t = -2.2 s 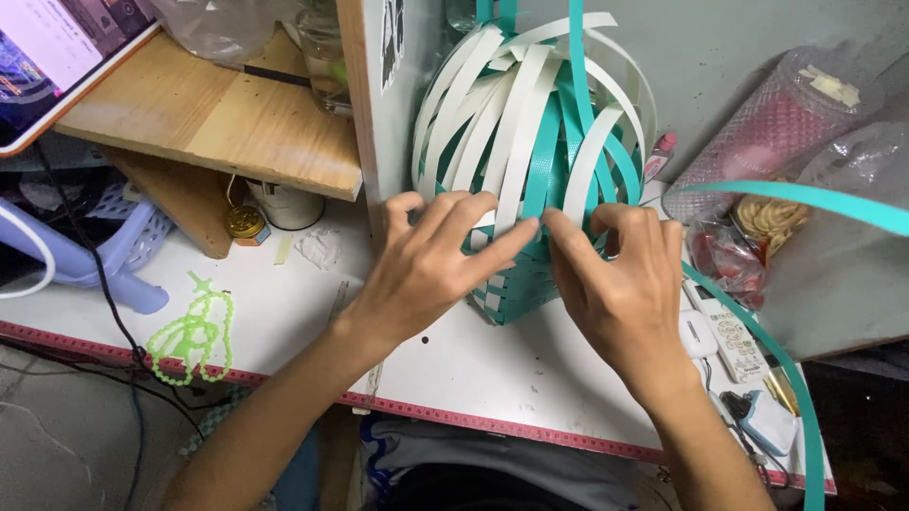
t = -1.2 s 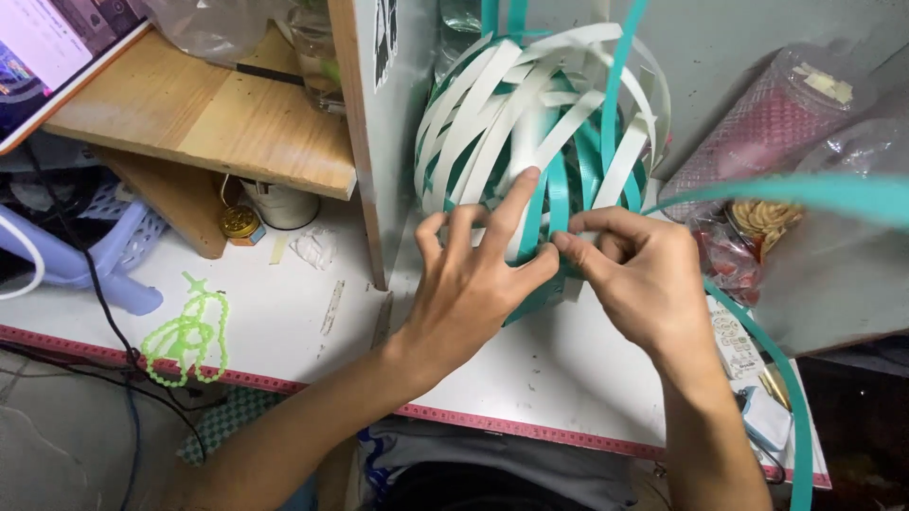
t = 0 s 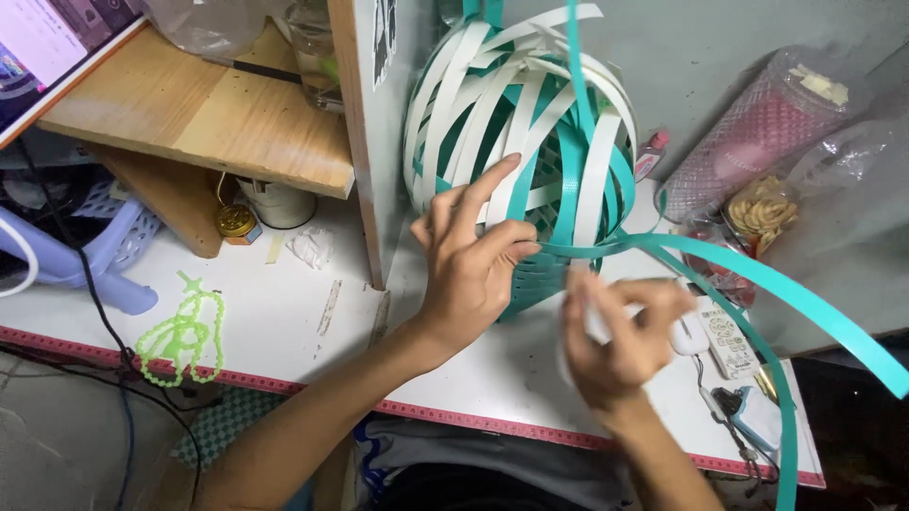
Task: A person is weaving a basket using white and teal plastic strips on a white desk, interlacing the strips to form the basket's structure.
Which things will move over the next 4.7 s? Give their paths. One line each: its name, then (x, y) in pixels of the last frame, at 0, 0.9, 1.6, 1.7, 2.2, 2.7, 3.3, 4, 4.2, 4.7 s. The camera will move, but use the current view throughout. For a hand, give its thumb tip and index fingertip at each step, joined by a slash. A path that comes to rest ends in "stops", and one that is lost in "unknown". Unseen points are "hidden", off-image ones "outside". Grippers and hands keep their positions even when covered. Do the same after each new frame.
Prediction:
left hand: (520, 233)/(529, 249) (522, 231)/(527, 243) (527, 237)/(546, 247) (523, 237)/(545, 248) (520, 238)/(537, 256) (514, 230)/(524, 248) (519, 237)/(532, 250) (562, 249)/(544, 264) (557, 248)/(540, 263) (589, 242)/(590, 244)
right hand: (579, 276)/(585, 271) (522, 257)/(568, 193) (569, 256)/(571, 215) (568, 252)/(565, 226) (564, 263)/(570, 262) (564, 281)/(552, 275) (591, 249)/(577, 229) (599, 263)/(655, 226) (596, 261)/(677, 211) (581, 267)/(669, 213)

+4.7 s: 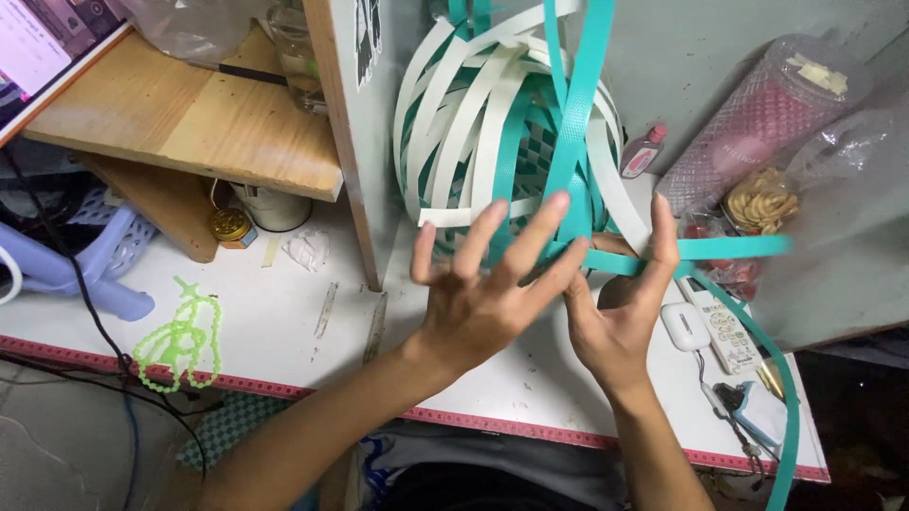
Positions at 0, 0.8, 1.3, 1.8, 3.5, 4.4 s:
left hand: (580, 238)/(581, 240) (587, 239)/(584, 231) (571, 227)/(545, 248) (548, 208)/(534, 257) (533, 226)/(545, 255) (571, 227)/(534, 252)
right hand: (574, 264)/(662, 207) (576, 267)/(666, 207) (568, 265)/(654, 213) (579, 276)/(691, 241) (626, 305)/(690, 268) (624, 260)/(615, 249)

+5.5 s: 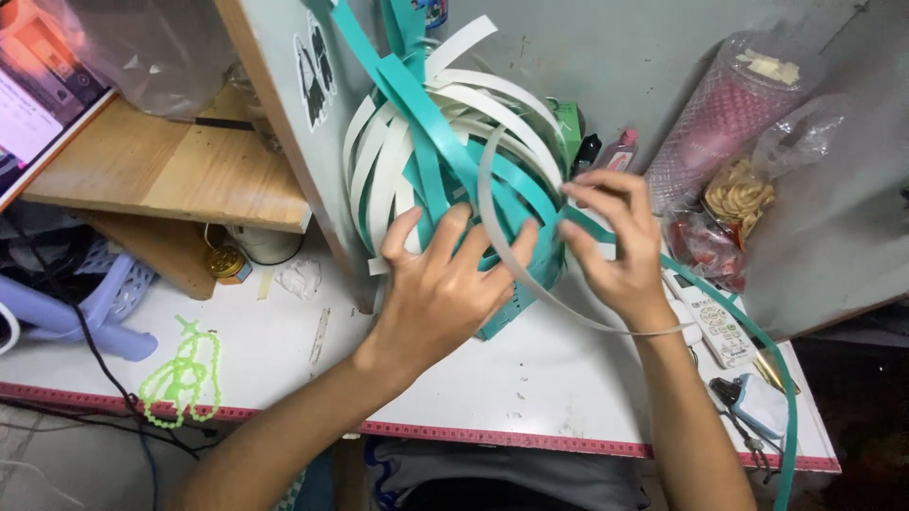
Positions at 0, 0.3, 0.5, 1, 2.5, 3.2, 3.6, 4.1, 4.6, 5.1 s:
teal and white woven basket: (463, 196) (462, 198) (462, 198) (483, 215) (533, 231) (601, 241) (603, 239) (600, 231) (579, 233) (577, 232)
left hand: (512, 237)/(534, 226) (509, 248)/(512, 241) (515, 268)/(511, 250) (435, 299)/(430, 259) (374, 278)/(406, 266) (475, 330)/(498, 308) (478, 280)/(490, 264) (505, 247)/(520, 250) (490, 286)/(493, 289) (487, 331)/(493, 335)
right hand: (565, 218)/(569, 186) (542, 243)/(554, 225) (548, 229)/(561, 215) (597, 186)/(594, 160) (569, 309)/(579, 289) (521, 373)/(499, 348) (689, 394)/(682, 382) (686, 280)/(699, 236) (637, 305)/(681, 252) (637, 301)/(685, 256)

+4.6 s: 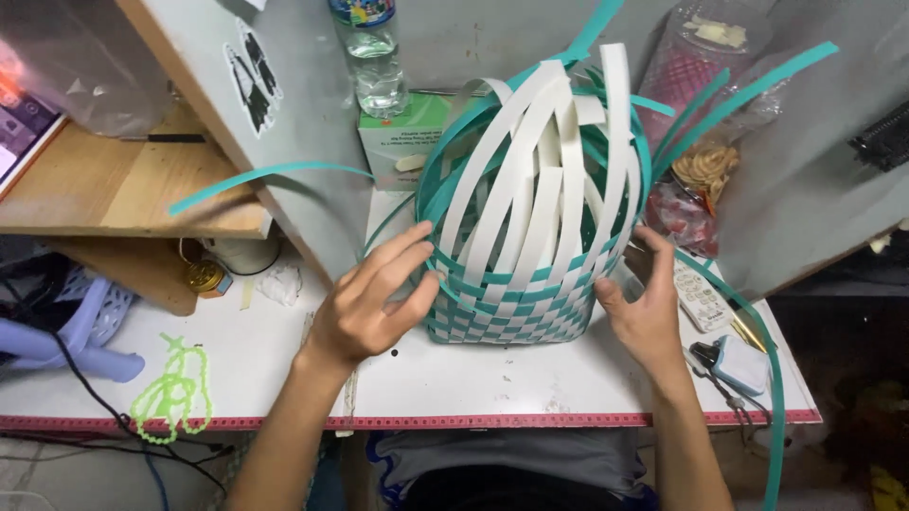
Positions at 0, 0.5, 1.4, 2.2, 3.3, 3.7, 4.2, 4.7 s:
teal and white woven basket: (528, 216) (527, 215) (509, 209) (453, 217) (470, 219) (521, 230) (471, 240) (447, 257)
left hand: (439, 275)/(444, 278) (443, 319)/(449, 322) (376, 269)/(384, 272) (365, 294)/(373, 291) (380, 313)/(379, 308) (396, 304)/(399, 290) (364, 312)/(334, 278) (333, 295)/(320, 270)
right hand: (594, 280)/(637, 225) (594, 277)/(640, 229) (552, 295)/(580, 280) (448, 290)/(464, 274) (488, 320)/(480, 299) (647, 226)/(653, 198) (515, 366)/(597, 262) (445, 413)/(510, 368)

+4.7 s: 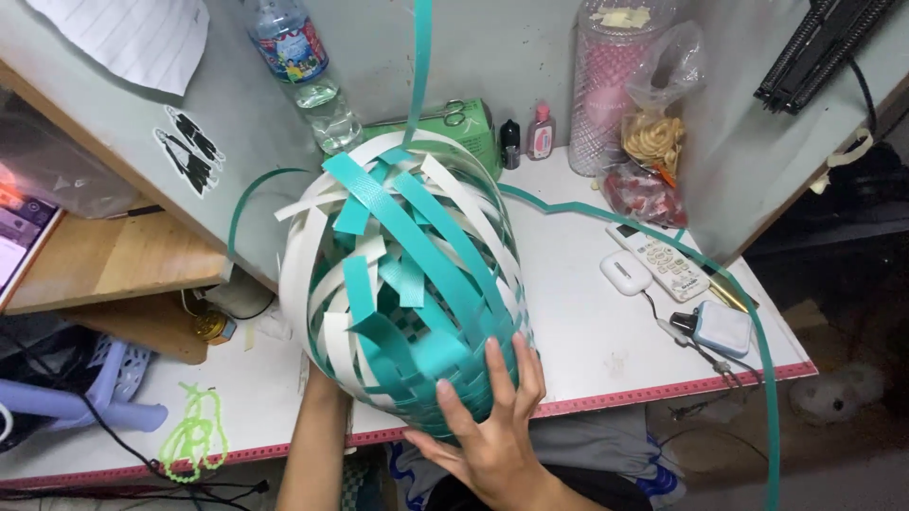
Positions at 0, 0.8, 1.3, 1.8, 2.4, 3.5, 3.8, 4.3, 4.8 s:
teal and white woven basket: (409, 284) (413, 297) (447, 254) (475, 210) (493, 212) (484, 202) (492, 198) (504, 207) (504, 223)
left hand: (320, 336)/(307, 313) (304, 286)/(306, 268) (356, 327)/(358, 291) (351, 307)/(335, 273) (424, 321)/(398, 270) (436, 274)/(435, 254) (443, 254)/(432, 257) (441, 270)/(434, 284) (427, 278)/(431, 283)
right hand: (402, 436)/(442, 386) (397, 448)/(397, 434) (550, 345)/(550, 304) (521, 310)/(556, 250) (582, 274)/(576, 288) (567, 261)/(564, 250) (547, 258)/(552, 238) (538, 303)/(542, 298) (567, 314)/(531, 327)

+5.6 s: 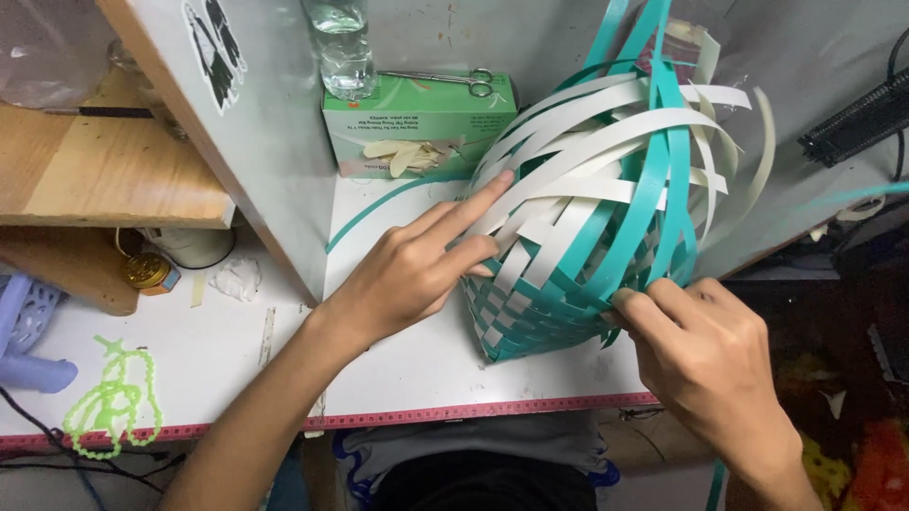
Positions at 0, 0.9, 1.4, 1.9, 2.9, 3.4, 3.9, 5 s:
teal and white woven basket: (589, 216) (555, 234) (552, 219) (548, 204) (532, 196) (531, 194) (518, 211) (419, 148)
left hand: (475, 240)/(476, 258) (514, 382)/(552, 381) (528, 365)/(541, 326) (483, 300)/(489, 258) (549, 333)/(562, 319) (526, 292)/(530, 276) (425, 244)/(409, 241) (330, 286)/(323, 223)
right hand: (622, 294)/(635, 316) (676, 283)/(687, 256) (676, 257)/(687, 233) (645, 274)/(658, 269) (577, 307)/(593, 307) (552, 335)/(543, 314) (530, 320)/(615, 239) (395, 276)/(503, 198)

